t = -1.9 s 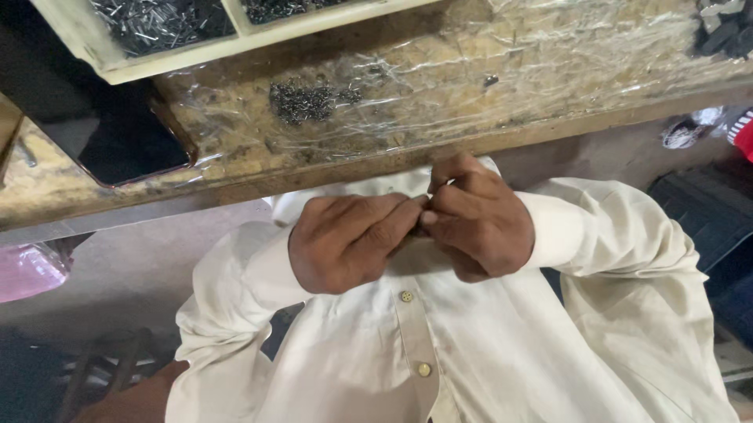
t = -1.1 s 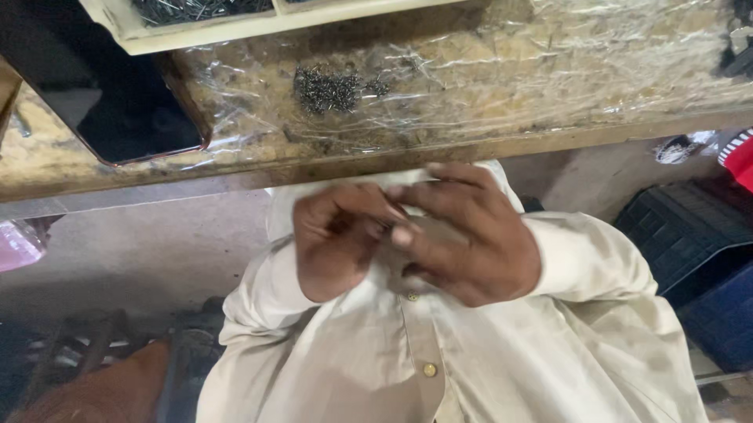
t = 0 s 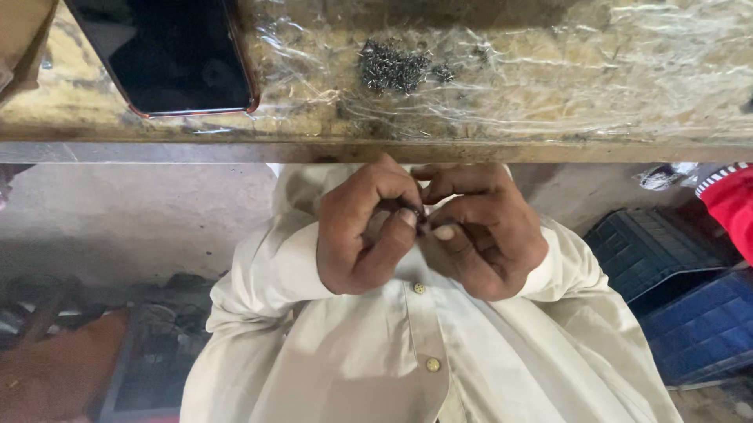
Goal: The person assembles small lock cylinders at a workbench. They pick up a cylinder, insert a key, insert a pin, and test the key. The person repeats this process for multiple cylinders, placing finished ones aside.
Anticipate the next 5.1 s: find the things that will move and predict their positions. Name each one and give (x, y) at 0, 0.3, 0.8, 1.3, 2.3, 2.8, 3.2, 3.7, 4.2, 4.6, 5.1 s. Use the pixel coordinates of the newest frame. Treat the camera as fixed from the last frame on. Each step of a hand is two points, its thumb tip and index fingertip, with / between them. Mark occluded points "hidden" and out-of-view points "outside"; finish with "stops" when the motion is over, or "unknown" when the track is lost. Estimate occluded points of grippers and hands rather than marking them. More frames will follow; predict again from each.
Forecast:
small dark metal lock core: (420, 216) (433, 208) (449, 201) (399, 203) (390, 152) (396, 140) (404, 173) (431, 185) (449, 200) (448, 188) (433, 153)
left hand: (407, 208)/(413, 202) (423, 212)/(420, 206) (436, 206)/(434, 196) (400, 194)/(401, 193) (394, 162)/(395, 151) (388, 149)/(395, 136) (394, 182)/(400, 179) (425, 183)/(426, 177) (439, 201)/(444, 192) (440, 192)/(440, 182) (419, 158)/(429, 148)
right hand: (458, 218)/(459, 209) (456, 209)/(455, 202) (477, 206)/(475, 197) (432, 141)/(439, 116) (453, 86)/(448, 84) unknown

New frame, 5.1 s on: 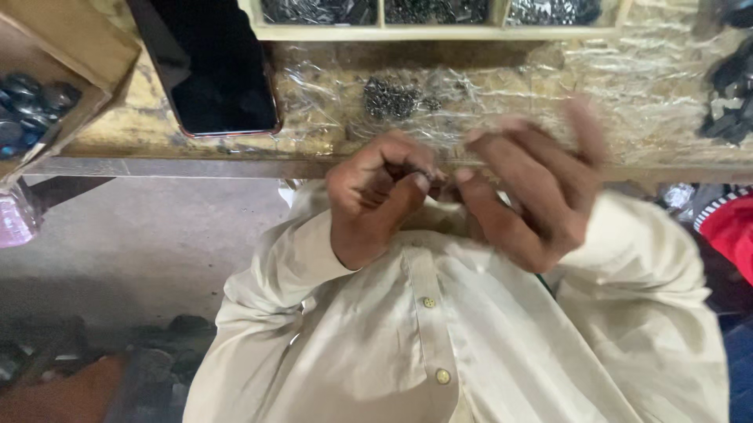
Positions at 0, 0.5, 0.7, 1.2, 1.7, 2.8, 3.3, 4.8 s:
small dark metal lock core: (425, 175) (417, 160) (410, 208) (433, 226) (446, 241) hidden hidden hidden
grey lock cylinder housing: hidden outside (430, 200) (446, 231) (456, 247) (446, 212) (439, 217) (445, 231)
blue lock cap: hidden hidden hidden hidden hidden hidden (498, 158) (457, 236)
left hand: (413, 180)/(420, 170) (407, 170)/(408, 156) (398, 204)/(402, 197) (422, 231)/(425, 226) (430, 241)/(427, 229) (433, 213)/(442, 201) (432, 228)/(432, 215) (454, 243)/(461, 220)
right hand: (441, 163)/(455, 169) (439, 14)/outside (463, 202)/(446, 171) (453, 228)/(462, 211) (466, 239)/(454, 211) (638, 43)/(671, 9) (491, 151)/(486, 120) (610, 74)/(657, 35)

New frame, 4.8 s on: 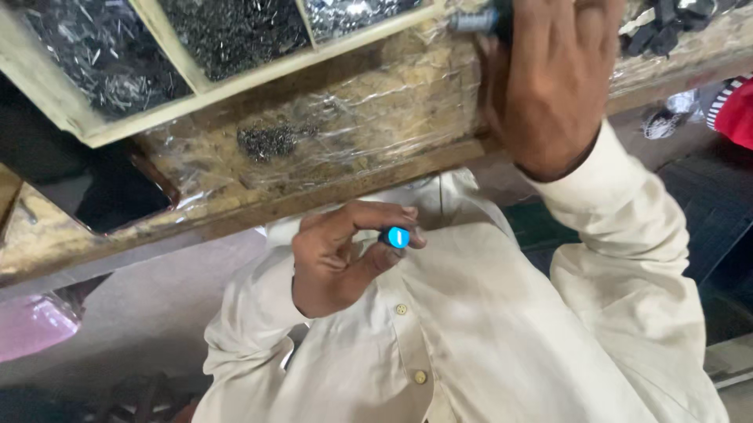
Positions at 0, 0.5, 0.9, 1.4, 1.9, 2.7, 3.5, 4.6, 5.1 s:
grey lock cylinder housing: (385, 236) (356, 217) (350, 201) hidden hidden hidden hidden hidden hidden
blue lock cap: (398, 237) (369, 217) (363, 200) (375, 204) hidden hidden hidden hidden hidden
black-headed keys with a blue-capped cylinder attached: (497, 20) (491, 39) (454, 119) (383, 166) hidden hidden hidden hidden hidden
small dark metal lock core: hidden hidden hidden hidden hidden (368, 267) (338, 214) (390, 218) (333, 199)
left hand: (397, 245)/(397, 220) (368, 218)/(363, 202) (359, 199)/(346, 181) (374, 214)/(363, 191) (381, 222)/(323, 147) (377, 259)/(382, 245) (338, 218)/(332, 205) (379, 228)/(378, 219) (337, 200)/(321, 190)
right hand: (493, 23)/outside (536, 39)/(510, 13) (434, 178)/(418, 157) (391, 228)/(405, 190) (470, 14)/outside (374, 264)/(351, 255) (407, 139)/(399, 131) (414, 202)/(411, 198) unknown

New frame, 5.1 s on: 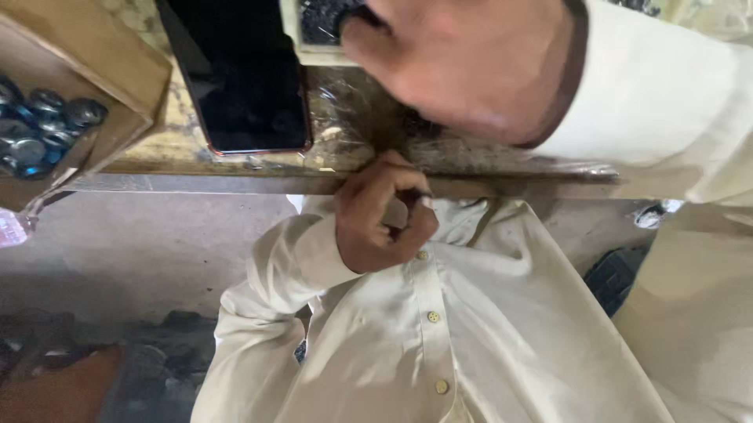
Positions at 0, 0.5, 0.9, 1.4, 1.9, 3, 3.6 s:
small dark metal lock core: (426, 196) (429, 183) (430, 204) (465, 213) (461, 221) (441, 191) (458, 238)
grey lock cylinder housing: hidden hidden hidden hidden hidden (466, 5) (472, 227)
left hand: (425, 198)/(422, 185) (423, 188)/(420, 176) (420, 203)/(423, 196) (454, 216)/(452, 214) (456, 221)/(457, 212) (440, 201)/(442, 186) (440, 235)/(451, 229)

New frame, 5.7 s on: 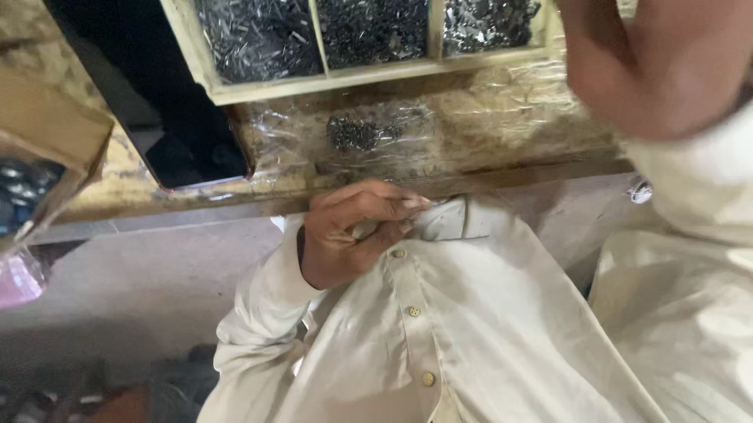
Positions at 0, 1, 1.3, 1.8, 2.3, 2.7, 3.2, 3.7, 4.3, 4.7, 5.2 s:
grey lock cylinder housing: (412, 213) (408, 257) (423, 249) (411, 246) (392, 234) (441, 195) (517, 136) (615, 59) stops
blue lock cap: hidden (416, 255) (438, 249) (427, 247) (402, 233) hidden hidden hidden hidden hidden hidden
black-headed keys on a ring: hidden hidden hidden (516, 139) (446, 233) (435, 226) (497, 161) (582, 76) stops
small dark metal lock core: hidden hidden hidden hidden hidden hidden hidden (438, 233) (391, 215) (391, 232) (405, 236)
left hand: (406, 224)/(410, 215) (411, 263)/(422, 230) (434, 259)/(439, 243) (421, 249)/(424, 228) (405, 236)/(399, 212) (420, 239)/(410, 203) (415, 225)/(395, 175) (422, 235)/(423, 228) (393, 221)/(387, 207) (386, 233)/(391, 224) (397, 240)/(404, 234)

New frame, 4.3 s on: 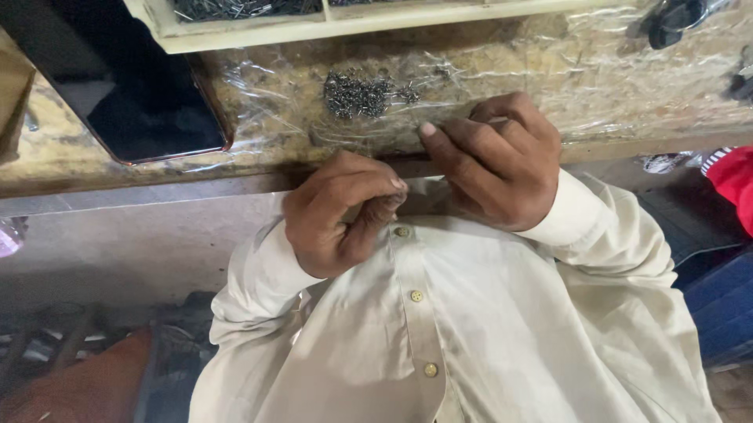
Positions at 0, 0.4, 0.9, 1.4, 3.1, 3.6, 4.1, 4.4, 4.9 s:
small dark metal lock core: (398, 192) (396, 211) (412, 215) (439, 204) (387, 159) (368, 169) (372, 192) (371, 180) (414, 178)
left hand: (399, 198)/(394, 184) (390, 212)/(397, 202) (403, 220)/(410, 212) (432, 205)/(429, 199) (384, 170)/(379, 156) (361, 170)/(355, 159) (367, 199)/(367, 187) (368, 182)/(368, 172) (400, 179)/(403, 171)
right hand: (440, 173)/(437, 136) (435, 179)/(439, 166) (455, 209)/(455, 202) (467, 203)/(466, 199) outside (332, 39)/(335, 10) (472, 139)/(483, 133) (508, 137)/(514, 129) (431, 169)/(440, 173)

